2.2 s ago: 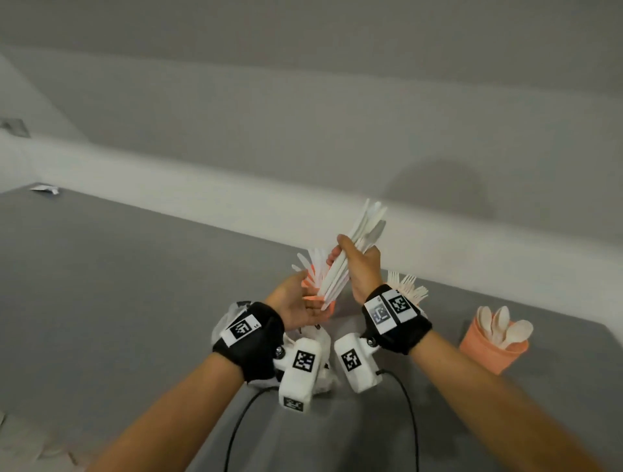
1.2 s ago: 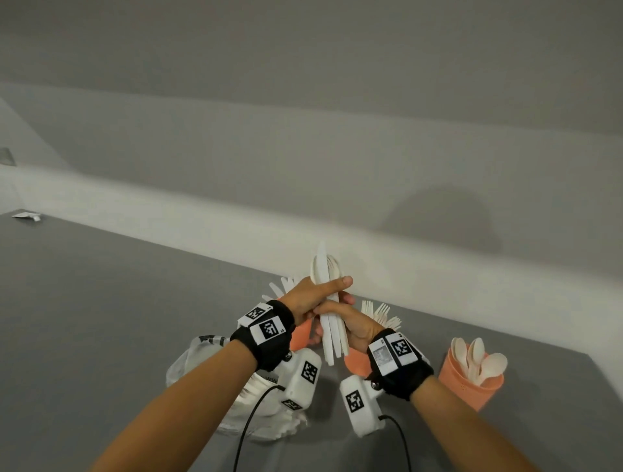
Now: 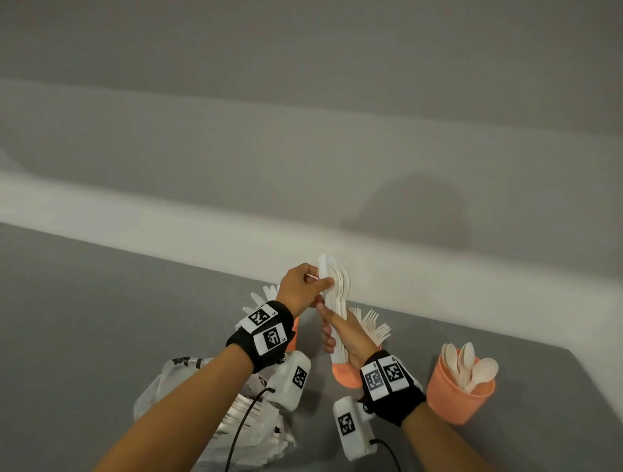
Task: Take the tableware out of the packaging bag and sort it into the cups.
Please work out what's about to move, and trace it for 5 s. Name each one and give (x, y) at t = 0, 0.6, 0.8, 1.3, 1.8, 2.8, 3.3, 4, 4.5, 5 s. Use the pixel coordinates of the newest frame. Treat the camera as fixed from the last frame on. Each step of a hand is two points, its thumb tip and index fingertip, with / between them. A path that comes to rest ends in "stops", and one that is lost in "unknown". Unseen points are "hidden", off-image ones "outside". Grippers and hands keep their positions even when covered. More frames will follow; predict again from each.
bunch of white plastic cutlery: (335, 308) (347, 310) (344, 306) (346, 304) (349, 307) (354, 304) (354, 301) (348, 304) (341, 307) (356, 298)
few white plastic knives: hidden hidden (304, 263) (311, 275) (306, 283) (303, 282) (269, 274) (268, 307) stops
left hand: (331, 279)/(323, 280) (296, 259)/(305, 262) (325, 263)/(319, 264) (319, 265)/(320, 275) (331, 257)/(330, 271) (301, 255)/(304, 259) (278, 243)/(277, 270) (338, 266)/(321, 259) (354, 274)/(356, 288) (351, 276)/(342, 278)
right hand: (317, 303)/(315, 305) (331, 299)/(323, 299) (327, 295)/(316, 292) (328, 292)/(320, 303) (331, 291)/(338, 312) (335, 293)/(328, 301) (340, 291)/(333, 301) (330, 299)/(327, 305) (324, 308)/(322, 315) (341, 303)/(343, 301)

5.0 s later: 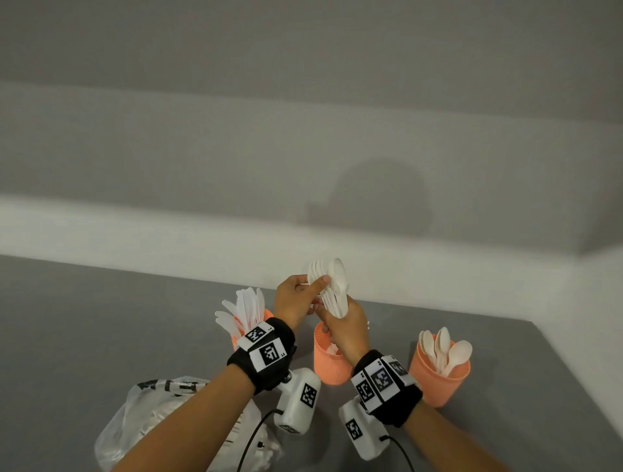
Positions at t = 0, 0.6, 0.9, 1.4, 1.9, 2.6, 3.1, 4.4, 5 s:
clear plastic bag with black lettering: (185, 428) (185, 428) (185, 428) (185, 428) (185, 428) (185, 428) (182, 455) (178, 453) (192, 424)
bunch of white plastic cutlery: (332, 298) (349, 297) (367, 299) (485, 315) (449, 339) (450, 361) (450, 361) (450, 361) hidden
bunch of white plastic cutlery: hidden hidden hidden hidden hidden hidden (190, 425) (198, 388) (337, 286)
few white plastic forks: hidden (325, 301) (325, 305) (322, 297) (344, 330) (349, 325) (349, 325) (349, 325) hidden
left hand: (325, 274)/(317, 277) (320, 276)/(325, 281) (313, 271)/(315, 270) (327, 277)/(330, 274) (335, 305)/(340, 304) (249, 283)/(242, 267) (147, 438)/(156, 412) (135, 417)/(143, 383) (274, 315)/(299, 327)
right hand: (317, 303)/(319, 300) (335, 290)/(325, 301) (355, 290)/(340, 301) (459, 305)/(464, 319) (444, 325)/(437, 314) (289, 315)/(279, 314) (197, 443)/(202, 413) (190, 409)/(190, 378) (319, 277)/(324, 283)

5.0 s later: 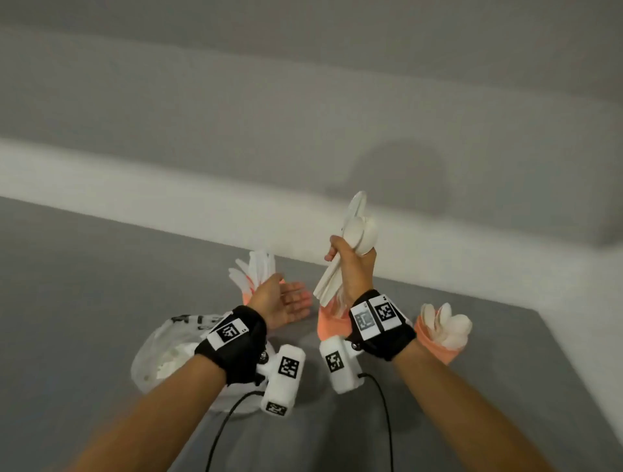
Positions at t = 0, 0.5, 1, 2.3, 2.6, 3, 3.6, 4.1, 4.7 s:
bunch of white plastic cutlery: (348, 249) (374, 282) (361, 286) (356, 285) (356, 283) (357, 286) (368, 291) (372, 303) (409, 322)
white plastic knife: hidden hidden hidden (266, 255) (269, 274) hidden hidden hidden hidden
left hand: (285, 273)/(307, 286) (378, 274)/(374, 287) (381, 269)/(376, 278) (265, 223)/(270, 218) (266, 259)/(267, 255) (344, 245)/(344, 235) (358, 256)/(358, 245) (361, 266)/(359, 257) (378, 249)/(378, 244)
right hand: (331, 240)/(336, 245) (362, 273)/(355, 280) (339, 285)/(339, 293) (342, 275)/(337, 276) (344, 270)/(335, 270) (344, 273)/(332, 269) (356, 274)/(342, 286) (357, 288)/(345, 300) (397, 308)/(381, 315)

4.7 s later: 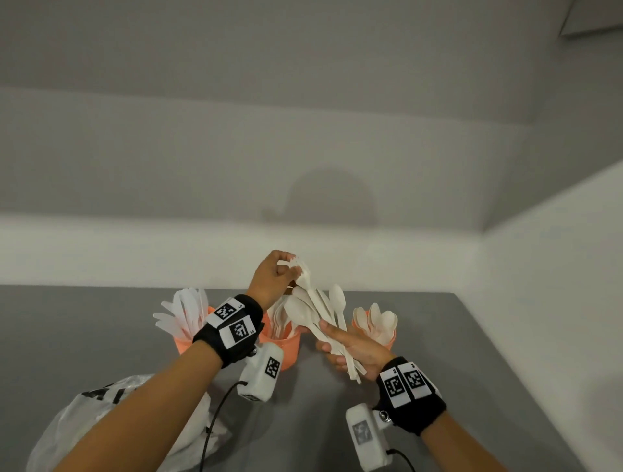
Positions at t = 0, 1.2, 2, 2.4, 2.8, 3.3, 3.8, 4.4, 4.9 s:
clear plastic bag with black lettering: (122, 426) (122, 426) (122, 426) (122, 426) (122, 426) (122, 426) (128, 439) (98, 447) (77, 455)
bunch of white plastic cutlery: (329, 329) (367, 316) (371, 317) (372, 324) (364, 317) (377, 325) stops
left hand: (297, 266)/(297, 261) (277, 310)/(281, 294) (295, 315)/(280, 296) (295, 316)/(278, 296) (297, 312)/(278, 292) (248, 298)/(243, 278) (101, 391)/(106, 395) (64, 423)/(101, 395) (64, 416)/(98, 394)
right hand: (319, 318)/(305, 328) (352, 306)/(371, 291) (359, 311)/(395, 295) (378, 310)/(372, 303) (361, 312)/(362, 300) (279, 306)/(271, 303) (143, 425)/(150, 408) (124, 447)/(135, 402) (121, 435)/(130, 407)

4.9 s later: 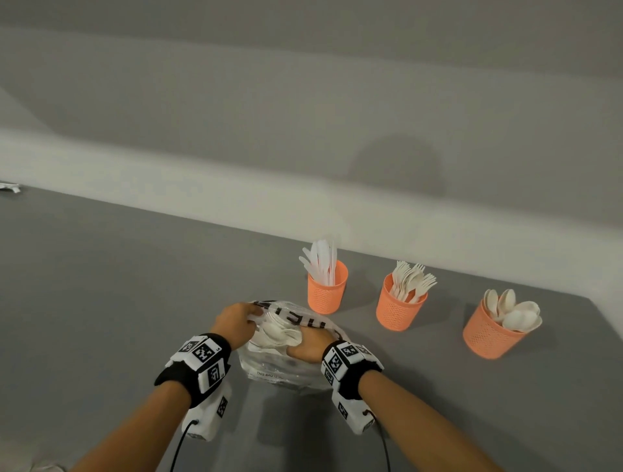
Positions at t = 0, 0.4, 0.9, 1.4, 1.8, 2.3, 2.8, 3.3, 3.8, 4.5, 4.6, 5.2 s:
clear plastic bag with black lettering: (288, 350) (306, 367) stops
bunch of white plastic cutlery: (276, 335) (330, 287) (423, 272) (427, 310) (428, 297) (435, 299) (444, 305) (435, 305) (423, 289) (436, 286) (443, 290) (492, 308)
white plastic knife: hidden hidden hidden hidden hidden (432, 294) (425, 294) (364, 239) (336, 260) hidden hidden hidden
white plastic fork: hidden hidden hidden hidden hidden hidden hidden hidden (413, 282) (423, 282) (429, 286) (432, 243)
left hand: (244, 322)/(261, 312) (280, 274)/(284, 281) (387, 283)/(418, 304) (451, 294)/(448, 298) (449, 278)/(434, 279) (431, 255)/(422, 245) (416, 249)/(408, 245) (346, 201)/(349, 189) (333, 237)/(336, 233) (419, 245)/(424, 255) (424, 252)/(428, 258) (425, 210)/(431, 207)
right hand: (283, 347)/(283, 329) (322, 288)/(320, 288) (400, 272)/(403, 268) (408, 323)/(411, 325) (408, 292)/(406, 298) (434, 293)/(406, 301) (434, 285)/(421, 305) (417, 287)/(414, 299) (410, 276)/(402, 282) (427, 269)/(416, 283) (434, 272)/(418, 282) (478, 290)/(459, 292)

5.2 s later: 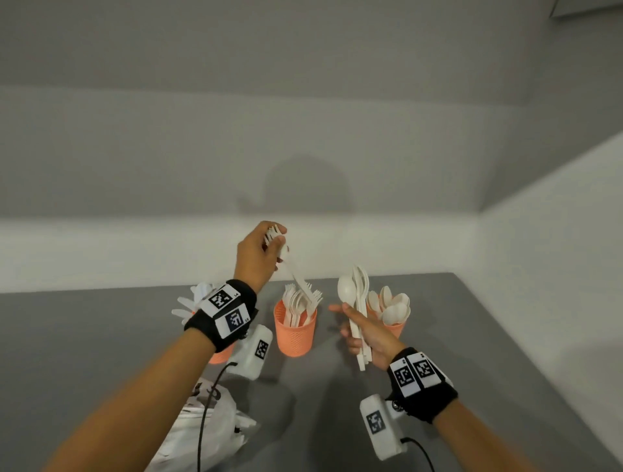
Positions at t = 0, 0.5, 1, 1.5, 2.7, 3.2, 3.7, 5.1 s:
bunch of white plastic cutlery: (357, 315) (369, 309) (374, 309) (351, 300) (369, 313) (372, 317) (399, 278) (379, 297)
white plastic fork: (292, 268) (303, 299) hidden hidden hidden hidden hidden hidden
few white plastic forks: hidden hidden hidden hidden (329, 323) (347, 322) (328, 305) (294, 303)
left hand: (278, 236)/(284, 233) (303, 286)/(301, 289) (342, 266)/(339, 263) (362, 269)/(344, 275) (320, 270)/(330, 278) (361, 283)/(361, 289) (321, 262)/(325, 270) (282, 302)/(286, 289)
right hand: (342, 301)/(328, 307) (356, 301)/(343, 307) (361, 301)/(346, 312) (341, 303)/(337, 313) (370, 298)/(351, 307) (367, 300)/(354, 313) (385, 275)/(391, 291) (378, 282)/(373, 290)

